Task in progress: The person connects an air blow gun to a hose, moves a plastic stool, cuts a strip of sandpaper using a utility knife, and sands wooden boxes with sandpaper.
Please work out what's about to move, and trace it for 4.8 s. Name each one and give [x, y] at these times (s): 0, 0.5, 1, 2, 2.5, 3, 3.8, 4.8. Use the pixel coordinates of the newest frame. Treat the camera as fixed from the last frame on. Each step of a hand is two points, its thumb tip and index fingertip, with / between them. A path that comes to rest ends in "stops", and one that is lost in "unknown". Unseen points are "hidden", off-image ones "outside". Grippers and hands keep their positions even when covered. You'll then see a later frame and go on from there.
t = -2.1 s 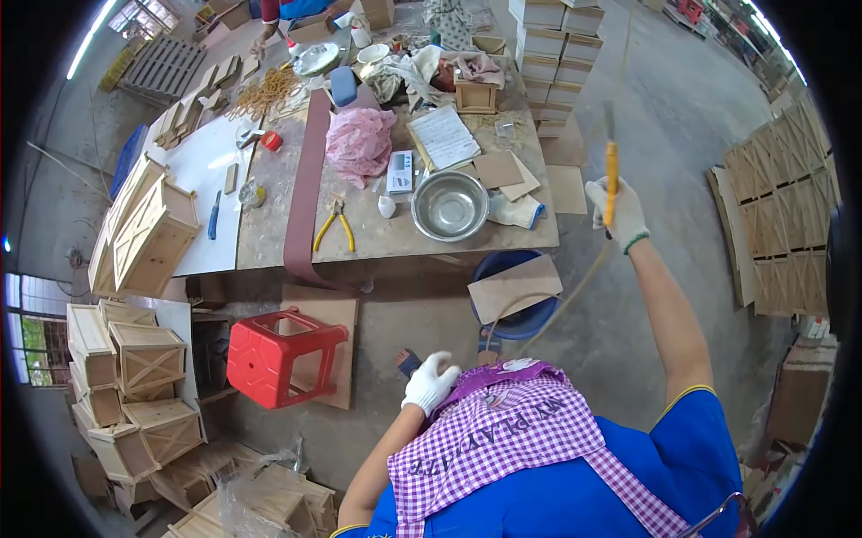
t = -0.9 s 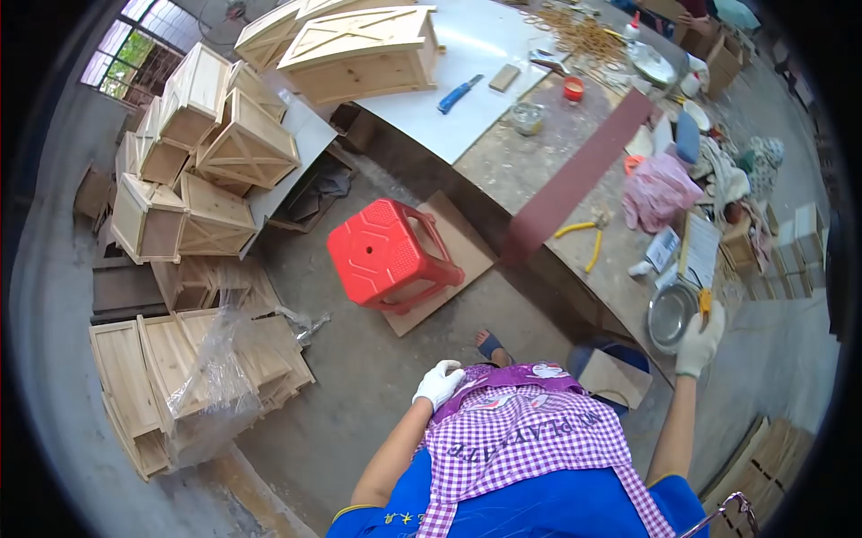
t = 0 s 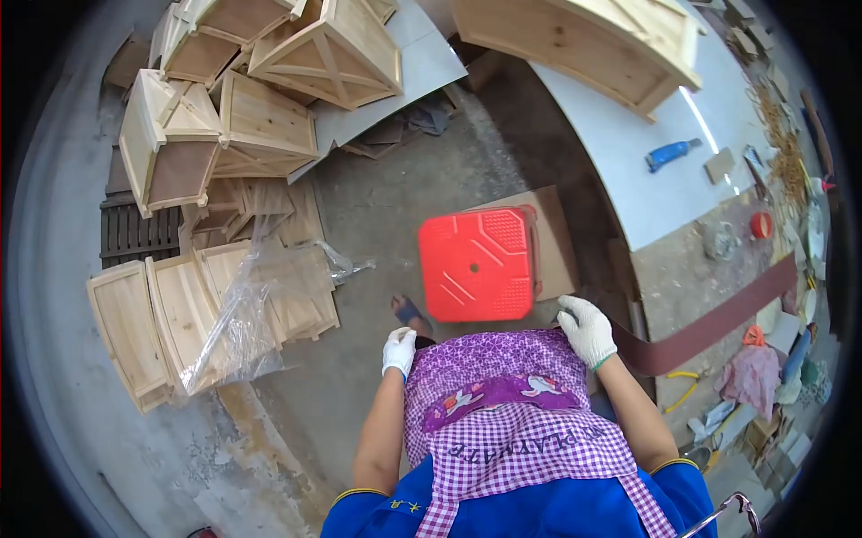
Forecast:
red plastic stool: [478, 265] [491, 263] [500, 266] [526, 253] [535, 234] [500, 236] [483, 233] [480, 207]
plywood board: [536, 249] [536, 249] [501, 259] [481, 203] [476, 206] [462, 207] [446, 202] [453, 179]
left hand: [411, 330]/[408, 329] [417, 247]/[418, 256] [432, 254]/[438, 265] [434, 251]/[446, 259] [471, 250]/[479, 256] [433, 256]/[443, 261] [406, 223]/[414, 228] [424, 196]/[422, 209]
right hand: [560, 316]/[561, 301] [456, 264]/[455, 249] [466, 282]/[477, 252] [519, 227]/[546, 222] [524, 221]/[552, 216] [480, 211]/[505, 203] [449, 240]/[458, 220] [438, 195]/[454, 193]

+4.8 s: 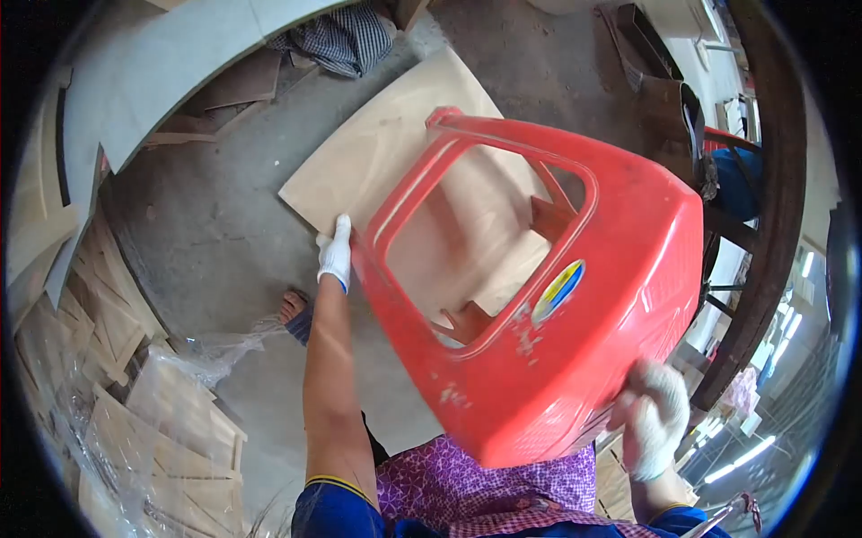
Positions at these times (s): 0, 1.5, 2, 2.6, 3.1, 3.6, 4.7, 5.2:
red plastic stool: [539, 282] [694, 338] [695, 311] [714, 288] hidden hidden hidden hidden
plywood board: [424, 188] [809, 311] hidden hidden hidden hidden hidden hidden
left hand: [342, 218]/[327, 233] [684, 343]/[711, 288] [680, 339]/[698, 287] [677, 348]/[695, 295] [740, 312]/[724, 288] [812, 288]/[795, 257] unknown
right hand: [640, 403]/[642, 367] [796, 335]/[799, 325] [797, 316]/[797, 306] [801, 302]/[800, 291] [805, 271]/[802, 244] [812, 269]/[810, 249] [798, 321]/[797, 317] [746, 373]/[740, 387]

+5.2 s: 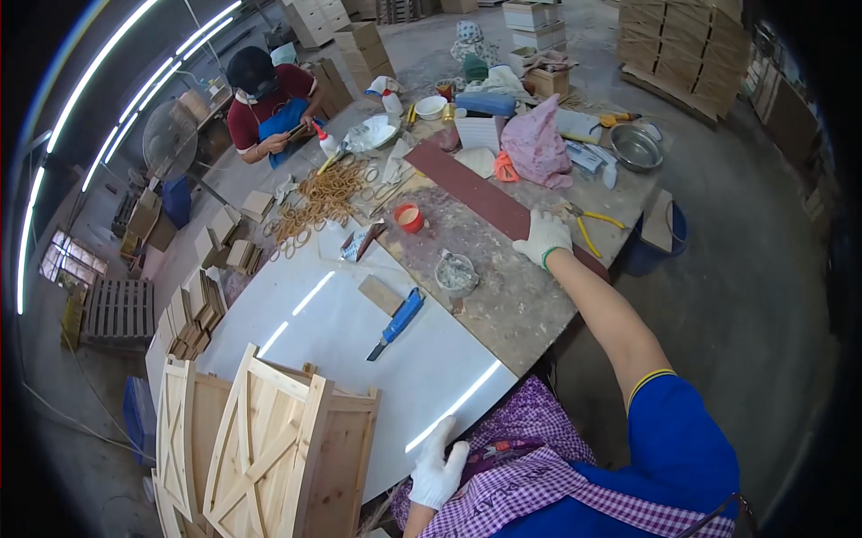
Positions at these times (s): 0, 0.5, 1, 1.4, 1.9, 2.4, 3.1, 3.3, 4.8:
long maroon sandpaper strip: [501, 208] [505, 219] [543, 239] [539, 314] [550, 335] [497, 332] [525, 302] [527, 290] [493, 313]
blue utility knife: [399, 321] [399, 321] [399, 321] [399, 321] [399, 321] [399, 321] [387, 335] [393, 331] [442, 372]
left hand: [463, 444]/[449, 421] [440, 308]/[452, 303] [455, 253]/[460, 245] [454, 440]/[461, 426] [458, 412]/[470, 395] [437, 380]/[421, 373] [438, 376]/[421, 371] [439, 376]/[420, 373] [439, 379]/[430, 380]
right hand: [519, 241]/[538, 212] [519, 242]/[529, 222] [602, 259]/[588, 219] [600, 289]/[581, 263] [581, 280]/[550, 272] [536, 309]/[491, 279] [404, 330]/[401, 320] [410, 329]/[412, 322] [458, 384]/[457, 371]

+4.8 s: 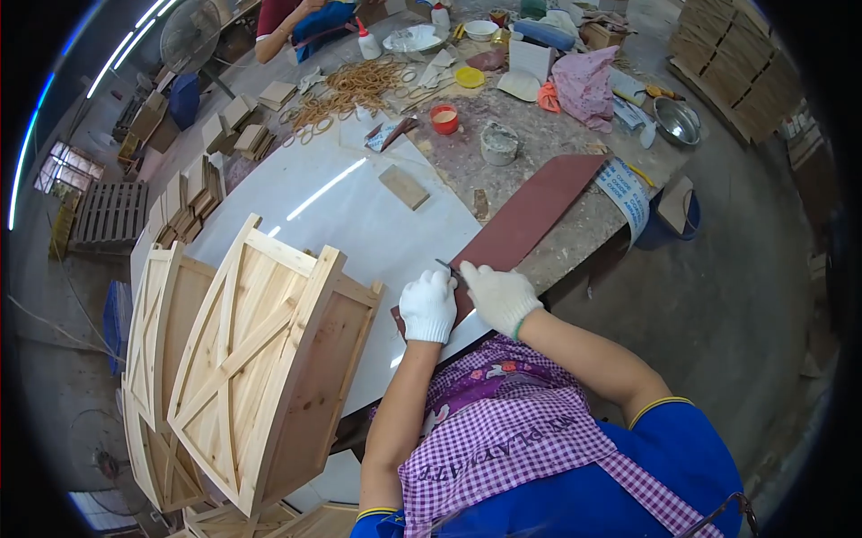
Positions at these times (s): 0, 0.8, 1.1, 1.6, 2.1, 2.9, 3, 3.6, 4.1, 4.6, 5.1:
long maroon sandpaper strip: [512, 231] [540, 233] [539, 228] [509, 236] [514, 239] [558, 235] [559, 231] [531, 243] [529, 253] [527, 253] [522, 258]
blue utility knife: [458, 274] [500, 233] [504, 245] [503, 261] [474, 265] [541, 263] [537, 255] [529, 254] [534, 253] [521, 248] [538, 219]
left hand: [453, 281]/[443, 281] [502, 281]/[475, 245] [505, 290]/[472, 275] [479, 284]/[457, 264] [479, 290]/[471, 280] [531, 254]/[513, 237] [534, 252]/[513, 245] [516, 261]/[501, 258] [514, 260]/[498, 252] [516, 266]/[501, 255] [508, 257]/[496, 251]
right hand: [476, 288]/[476, 274] [511, 250]/[512, 235] [517, 260]/[515, 243] [520, 279]/[522, 261] [505, 277]/[502, 266] [551, 256]/[544, 243] [552, 254]/[554, 232] [547, 272]/[546, 249] [556, 272]/[555, 247] [551, 267]/[548, 243] [552, 224]/[546, 204]

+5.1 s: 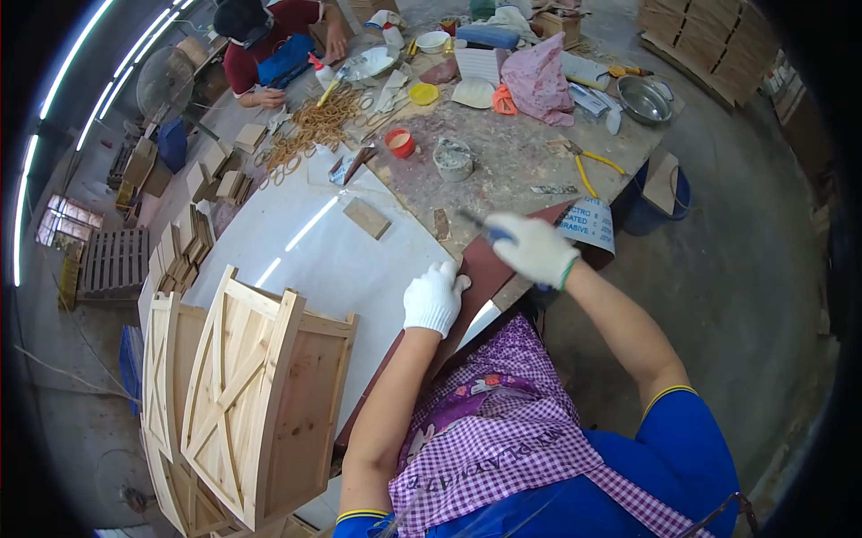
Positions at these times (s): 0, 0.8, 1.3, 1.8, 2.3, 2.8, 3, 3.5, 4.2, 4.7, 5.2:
long maroon sandpaper strip: [481, 276] [472, 286] [473, 259] [516, 222] [564, 239] [555, 281] [541, 302] [547, 297] [556, 289] [513, 203] [513, 203]
small sandpaper piece: hidden hidden hidden hidden hidden [453, 422] [446, 432] [445, 424] [337, 489] [315, 508] [292, 420]
blue utility knife: [496, 233] [544, 169] stops
left hand: [466, 277]/[454, 271] [368, 271]/[368, 261] [433, 333]/[421, 328] [432, 335]/[427, 327] [444, 334]/[442, 336] [417, 350]/[427, 348] [379, 396]/[406, 371] [467, 373]/[455, 355] [302, 466]/[308, 464] [279, 501]/[276, 493] [274, 500]/[226, 500]
right hand: [500, 239]/[494, 219] [494, 245]/[481, 217] [508, 192]/[508, 168] [464, 314]/[451, 287] [460, 340]/[474, 323] [524, 376]/[541, 362] [514, 380]/[534, 361] [466, 372]/[484, 355] [540, 387]/[512, 369] [348, 281]/[310, 224] [298, 426]/[263, 410]

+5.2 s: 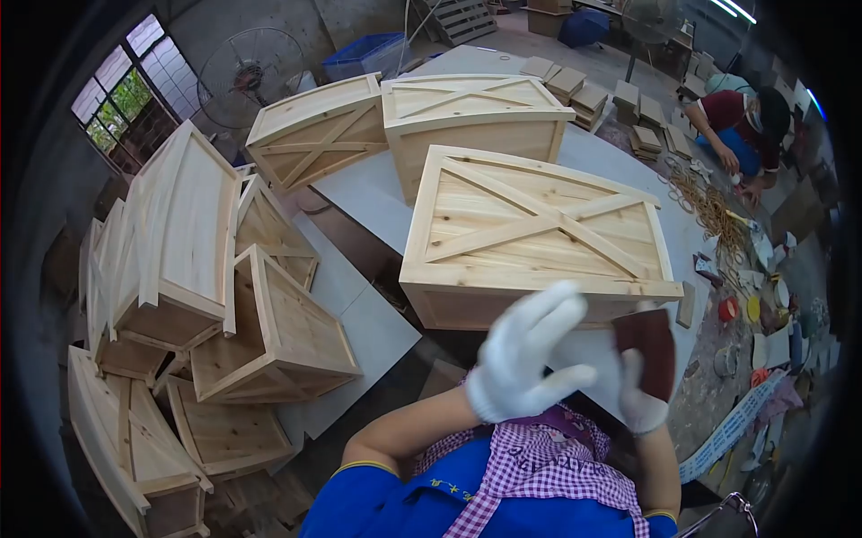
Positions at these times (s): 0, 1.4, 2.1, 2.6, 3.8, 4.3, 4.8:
small sandpaper piece: [646, 350] [611, 309] [516, 325] [571, 318] [561, 322] [618, 307] [679, 303]
wooden box with cross braces: [539, 235] [552, 255] [554, 251] [550, 255] [558, 248] [542, 250] [521, 255]
left hand: [585, 361]/[567, 298] [510, 350]/[512, 328] [497, 346]/[500, 325] [504, 352]/[507, 329] [476, 339]/[479, 315] [447, 330]/[448, 293] [411, 314]/[395, 281]
right hand: [632, 351]/[642, 314] [589, 319]/[600, 291] [509, 340]/[498, 311] [550, 325]/[539, 298] [565, 328]/[555, 303] [632, 308]/[634, 282] [697, 304]/[701, 269]

